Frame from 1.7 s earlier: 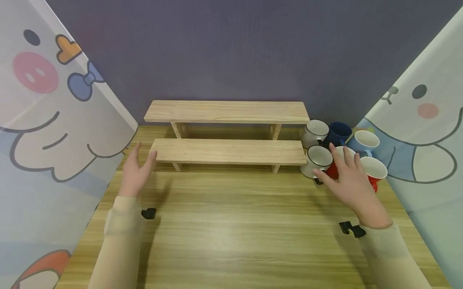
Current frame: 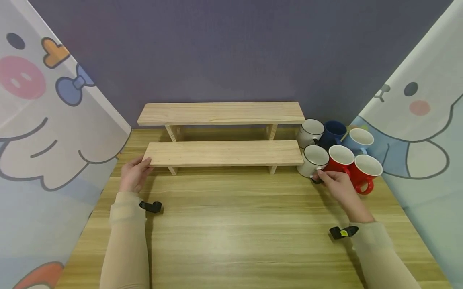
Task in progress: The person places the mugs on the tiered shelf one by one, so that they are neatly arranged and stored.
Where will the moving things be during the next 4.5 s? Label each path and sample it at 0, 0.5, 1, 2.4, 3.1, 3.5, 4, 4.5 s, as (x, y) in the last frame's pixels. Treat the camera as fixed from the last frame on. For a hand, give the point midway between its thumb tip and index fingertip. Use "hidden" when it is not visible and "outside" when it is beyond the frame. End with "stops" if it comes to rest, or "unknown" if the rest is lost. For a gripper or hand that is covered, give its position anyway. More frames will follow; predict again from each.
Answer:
white mug with black rim and handle: (313, 161) (313, 161) (313, 162) (305, 116) (279, 94) (278, 97) stops
right hand: (320, 175) (321, 175) (320, 175) (311, 129) (279, 100) (277, 100) (276, 103) (283, 103)

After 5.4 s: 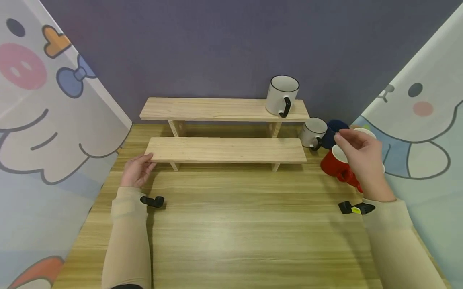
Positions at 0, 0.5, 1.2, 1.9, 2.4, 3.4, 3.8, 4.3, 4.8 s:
red mug with white interior: (336, 161) (336, 161) (336, 161) (342, 160) (340, 161) (331, 153) (316, 153) (284, 149) (250, 135)
right hand: (343, 134) (361, 160) (355, 175) (348, 171) (344, 171) (340, 165) (327, 166) (296, 163) (261, 145)

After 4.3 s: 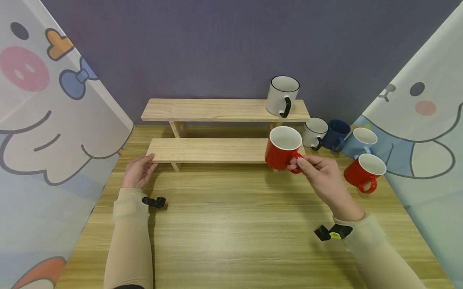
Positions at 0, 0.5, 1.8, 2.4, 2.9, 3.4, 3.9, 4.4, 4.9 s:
red mug with white interior: (283, 148) (252, 134) (227, 93) stops
right hand: (297, 162) (261, 145) (221, 97) (219, 100) (218, 100) (225, 105) (251, 112) (289, 120) (327, 131)

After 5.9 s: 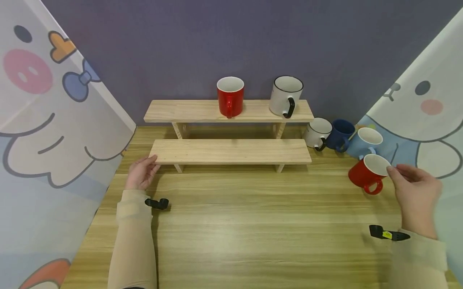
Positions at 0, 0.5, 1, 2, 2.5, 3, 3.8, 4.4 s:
red mug with white interior: (369, 172) (369, 172) (371, 171) (371, 170) (371, 169) (368, 159) (328, 157) (286, 158)
right hand: (401, 168) (393, 186) (378, 187) (378, 185) (381, 184) (381, 179) (344, 178) (301, 177)

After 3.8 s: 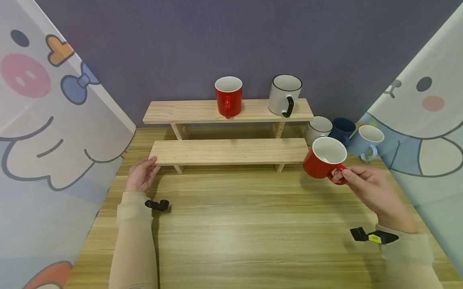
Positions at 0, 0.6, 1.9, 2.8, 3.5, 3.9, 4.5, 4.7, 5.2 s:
red mug with white interior: (325, 157) (282, 160) (200, 137) (178, 95) (183, 93) (181, 94) (181, 95) stops
right hand: (344, 178) (301, 176) (205, 152) (167, 108) (168, 100) (166, 100) (171, 103) (174, 104) (189, 114)

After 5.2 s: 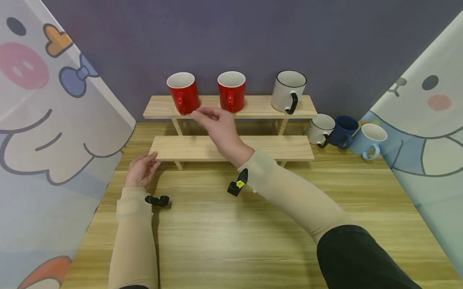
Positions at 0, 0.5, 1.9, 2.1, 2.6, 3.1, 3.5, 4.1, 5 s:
right hand: (191, 109) (225, 123) (306, 139) (315, 138) (332, 141) (348, 141) (367, 143) (393, 147) (379, 150)

